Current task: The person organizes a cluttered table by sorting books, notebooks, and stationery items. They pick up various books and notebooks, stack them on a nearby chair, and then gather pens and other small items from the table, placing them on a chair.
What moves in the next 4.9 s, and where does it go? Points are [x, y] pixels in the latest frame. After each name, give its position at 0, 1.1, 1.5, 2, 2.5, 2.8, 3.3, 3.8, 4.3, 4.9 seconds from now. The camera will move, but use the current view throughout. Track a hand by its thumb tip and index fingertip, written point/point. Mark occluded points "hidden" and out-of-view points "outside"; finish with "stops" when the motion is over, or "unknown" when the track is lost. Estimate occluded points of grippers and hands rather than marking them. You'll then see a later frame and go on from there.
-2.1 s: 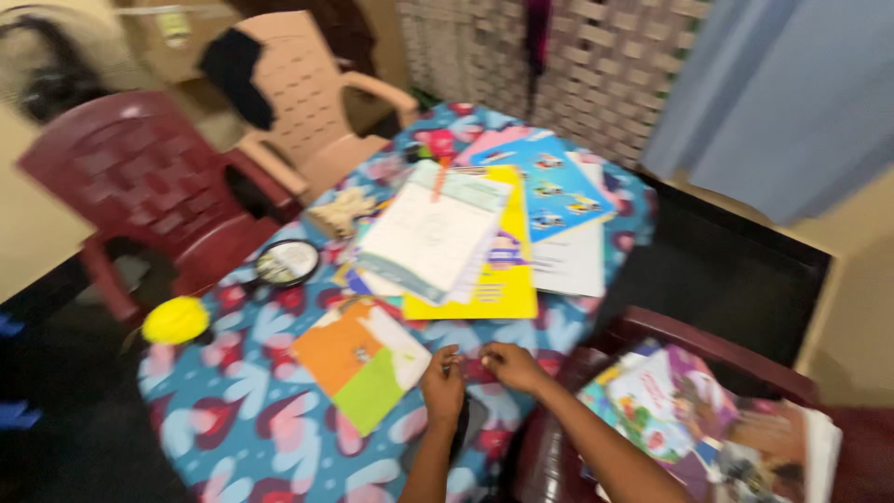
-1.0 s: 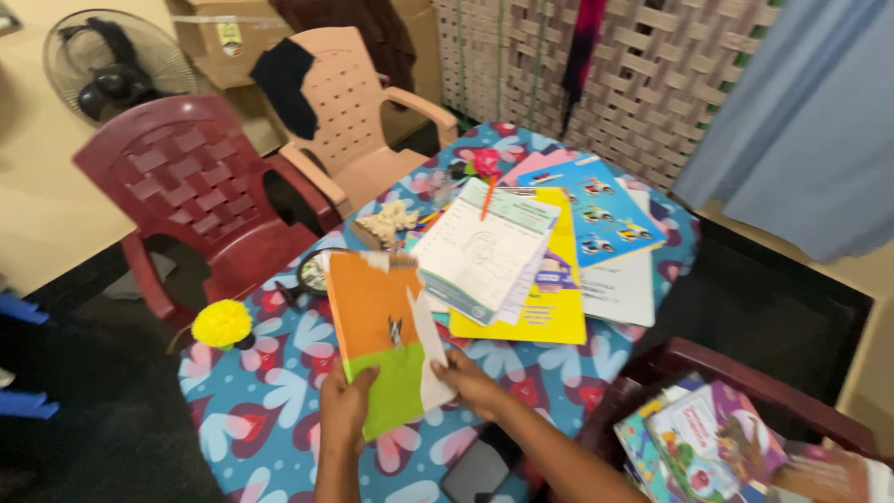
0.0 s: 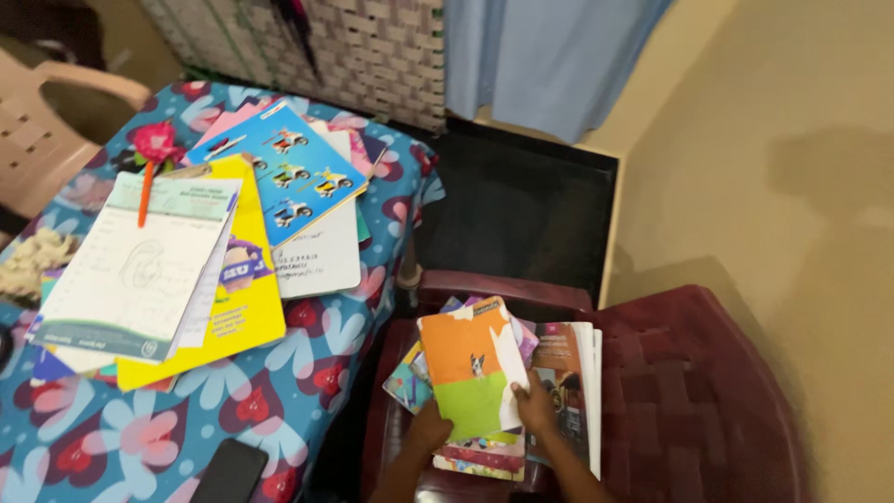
orange and green notebook: [474, 369] [461, 349] stops
yellow clipboard with papers: [156, 268] [156, 268] [168, 266] [176, 277] [191, 329] [166, 378] outside outside outside outside
left hand: [450, 421]/[444, 398] [326, 351]/[329, 330] [155, 340]/[104, 338] [160, 323]/[134, 323] [208, 359]/[180, 342] [145, 437]/[120, 440] outside outside outside outside
right hand: [511, 379]/[524, 364] [366, 336]/[365, 316] [304, 300]/[315, 264] [295, 334]/[316, 301] [299, 339]/[297, 331] [295, 371]/[287, 361] [222, 458]/[216, 453] [196, 486]/[216, 441] [198, 482]/[216, 452] outside/[209, 465]

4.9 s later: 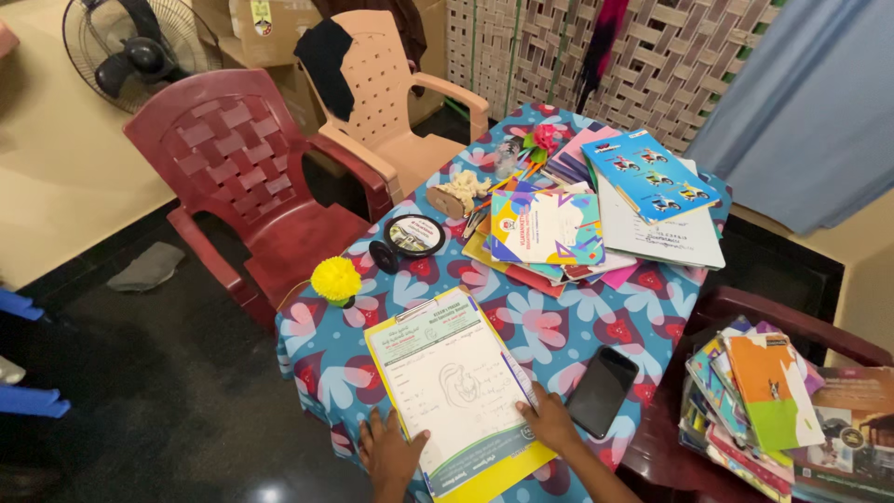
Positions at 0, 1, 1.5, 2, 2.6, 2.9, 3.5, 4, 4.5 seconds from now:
yellow clipboard with papers: [457, 394] [450, 378] [445, 378] [449, 381] [454, 374] [455, 375] stops
left hand: [427, 435]/[392, 412] [426, 321]/[418, 312] [422, 318]/[420, 320] [421, 320]/[421, 322] [427, 313]/[424, 318] [427, 314]/[424, 316] [417, 319]/[421, 318] [416, 319]/[418, 312] [394, 417]/[377, 403]
right hand: [517, 405]/[532, 380] [475, 412]/[472, 380] [452, 403]/[449, 366] [472, 464]/[451, 443] [495, 472]/[476, 462] [494, 457]/[473, 453] [447, 392]/[438, 362] [432, 370]/[427, 343] [488, 371]/[497, 351]

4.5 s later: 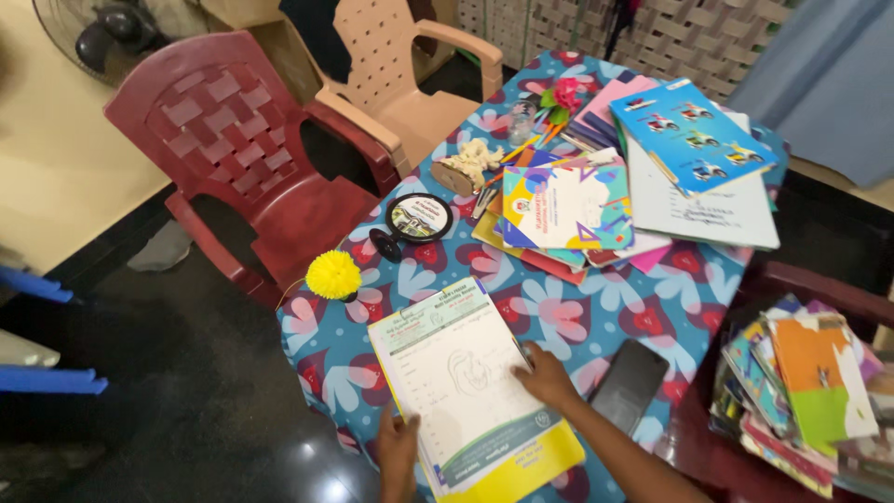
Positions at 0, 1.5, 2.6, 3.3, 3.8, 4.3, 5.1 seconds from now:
yellow clipboard with papers: [472, 384] [871, 446] [839, 379] stops
blue notebook with scooter pictures: [691, 136] [691, 136] [691, 136] [705, 137] [701, 179] [754, 247] outside
left hand: [414, 415]/[396, 399] [780, 409]/[759, 387] [726, 373]/[717, 354] [654, 222]/[643, 198] [650, 254]/[637, 237] [667, 286]/[662, 280] [785, 462]/[760, 424]
right hand: [514, 370]/[524, 346] outside/[887, 454] [781, 367]/[788, 337] [671, 245]/[679, 211] [724, 225]/[739, 208] [757, 312]/[748, 302] [845, 439]/[862, 412]

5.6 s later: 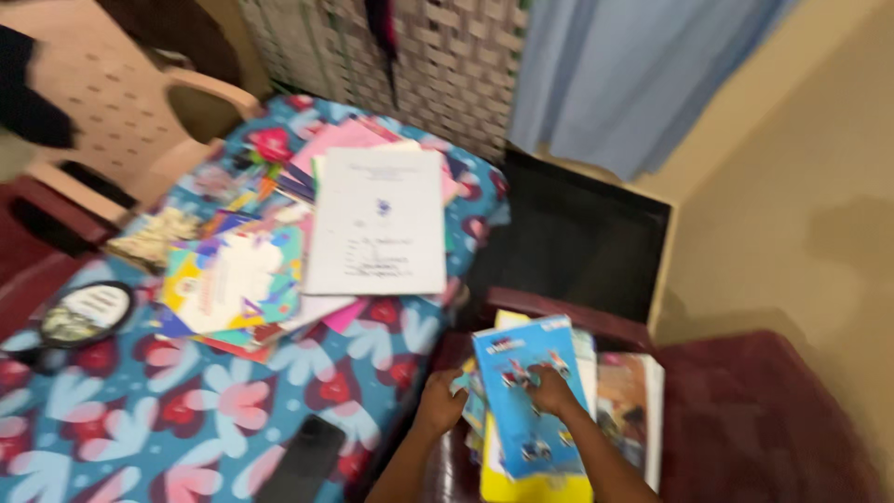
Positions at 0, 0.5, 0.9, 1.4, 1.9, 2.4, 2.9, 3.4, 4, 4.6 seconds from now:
white file with blue emblem: [379, 221] [381, 219] [414, 264] [549, 388] [590, 397] [580, 349] [495, 279] stops
white and green hospital folder: hidden hidden [380, 217] [380, 217] [380, 217] [380, 217] [380, 217] [395, 226] [562, 301] [577, 336]
left hand: [465, 387]/[458, 368] [387, 319]/[378, 281] [372, 325]/[350, 313] [500, 417]/[496, 393] [533, 441]/[514, 406] [528, 413]/[508, 368] [471, 336]/[463, 309] [375, 308]/[354, 281] [499, 360]/[493, 334] [512, 412]/[505, 383]
right hand: [517, 381]/[522, 360] [443, 279]/[452, 280] [491, 330]/[494, 335] [589, 446]/[577, 451] [632, 440]/[640, 432] [590, 422]/[602, 387] [529, 344]/[535, 323] [455, 276]/[467, 264] [604, 382]/[621, 367] [546, 432]/[548, 409]

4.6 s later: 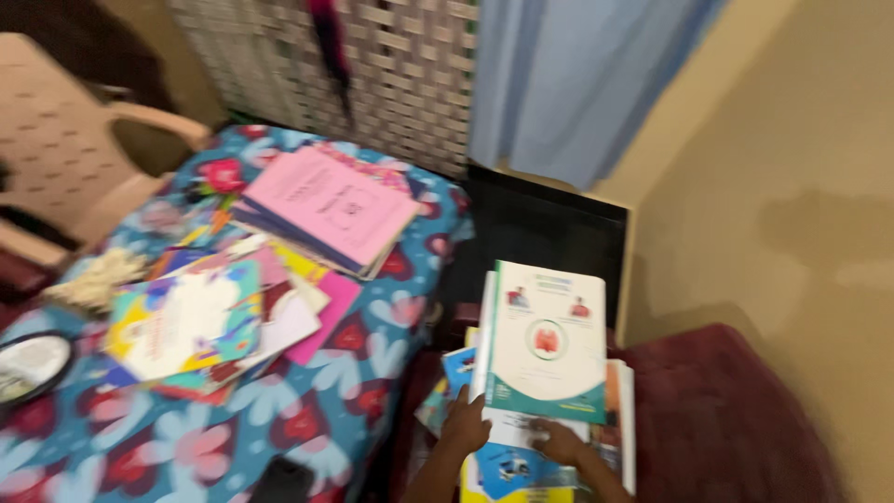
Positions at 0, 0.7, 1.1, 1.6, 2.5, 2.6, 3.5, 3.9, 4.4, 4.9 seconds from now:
white and green hospital folder: [546, 342] [506, 296] stops
pink Theory Book: [330, 207] [314, 187] [340, 229] [503, 314] [518, 318] stops
pink Log Book: hidden hidden [314, 198] [314, 198] [314, 198] [314, 198] [382, 250] [464, 318] [565, 369] [564, 354]
left hand: [488, 425]/[480, 396] [369, 264]/[358, 257] [363, 279]/[347, 280] [469, 327]/[451, 305] [451, 314]/[449, 299] [409, 284]/[410, 266] [421, 335]/[425, 310] [459, 368]/[436, 340] [525, 396]/[531, 374] [468, 333]/[474, 324]
right hand: [523, 442]/[524, 418] [375, 250]/[381, 268] [393, 298]/[390, 309] [563, 374]/[560, 363] [491, 362]/[493, 355] [464, 325]/[468, 323] [448, 286]/[450, 281] [532, 365]/[537, 348] [573, 445]/[568, 423] [501, 375]/[502, 364]

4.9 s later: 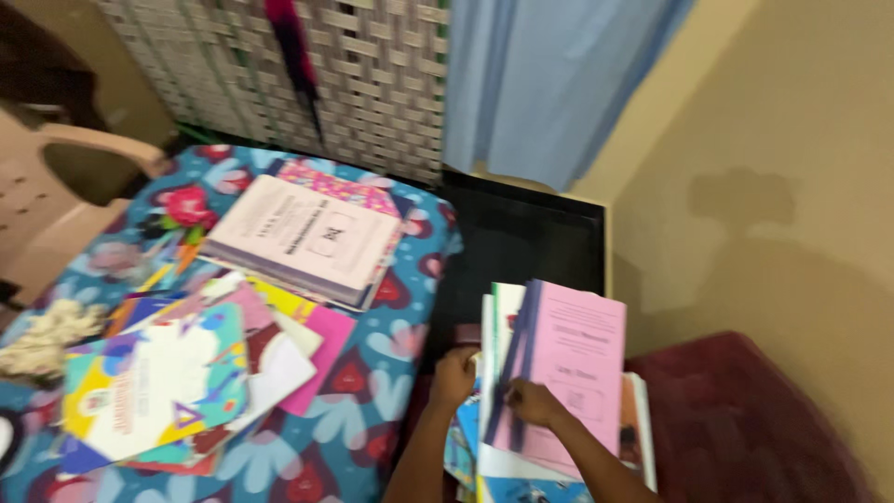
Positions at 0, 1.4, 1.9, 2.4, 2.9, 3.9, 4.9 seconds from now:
pale workshop calculation notebook: [304, 239] [405, 324] [547, 364] [579, 366] [591, 330] stops
pink floral record book: [342, 189] [342, 189] [342, 189] [342, 189] [342, 189] [323, 232] [336, 227]
left hand: [471, 359]/[476, 348] [416, 378]/[393, 361] [527, 401]/[509, 366] [534, 456]/[540, 426] [474, 387]/[469, 363] [258, 248]/[223, 243] [293, 257]/[274, 243]
right hand: [507, 399]/[506, 386] [444, 424]/[437, 388] [605, 405]/[593, 399] [571, 445]/[585, 400] [505, 398]/[513, 391] [383, 300]/[396, 305] [433, 296]/[438, 297]

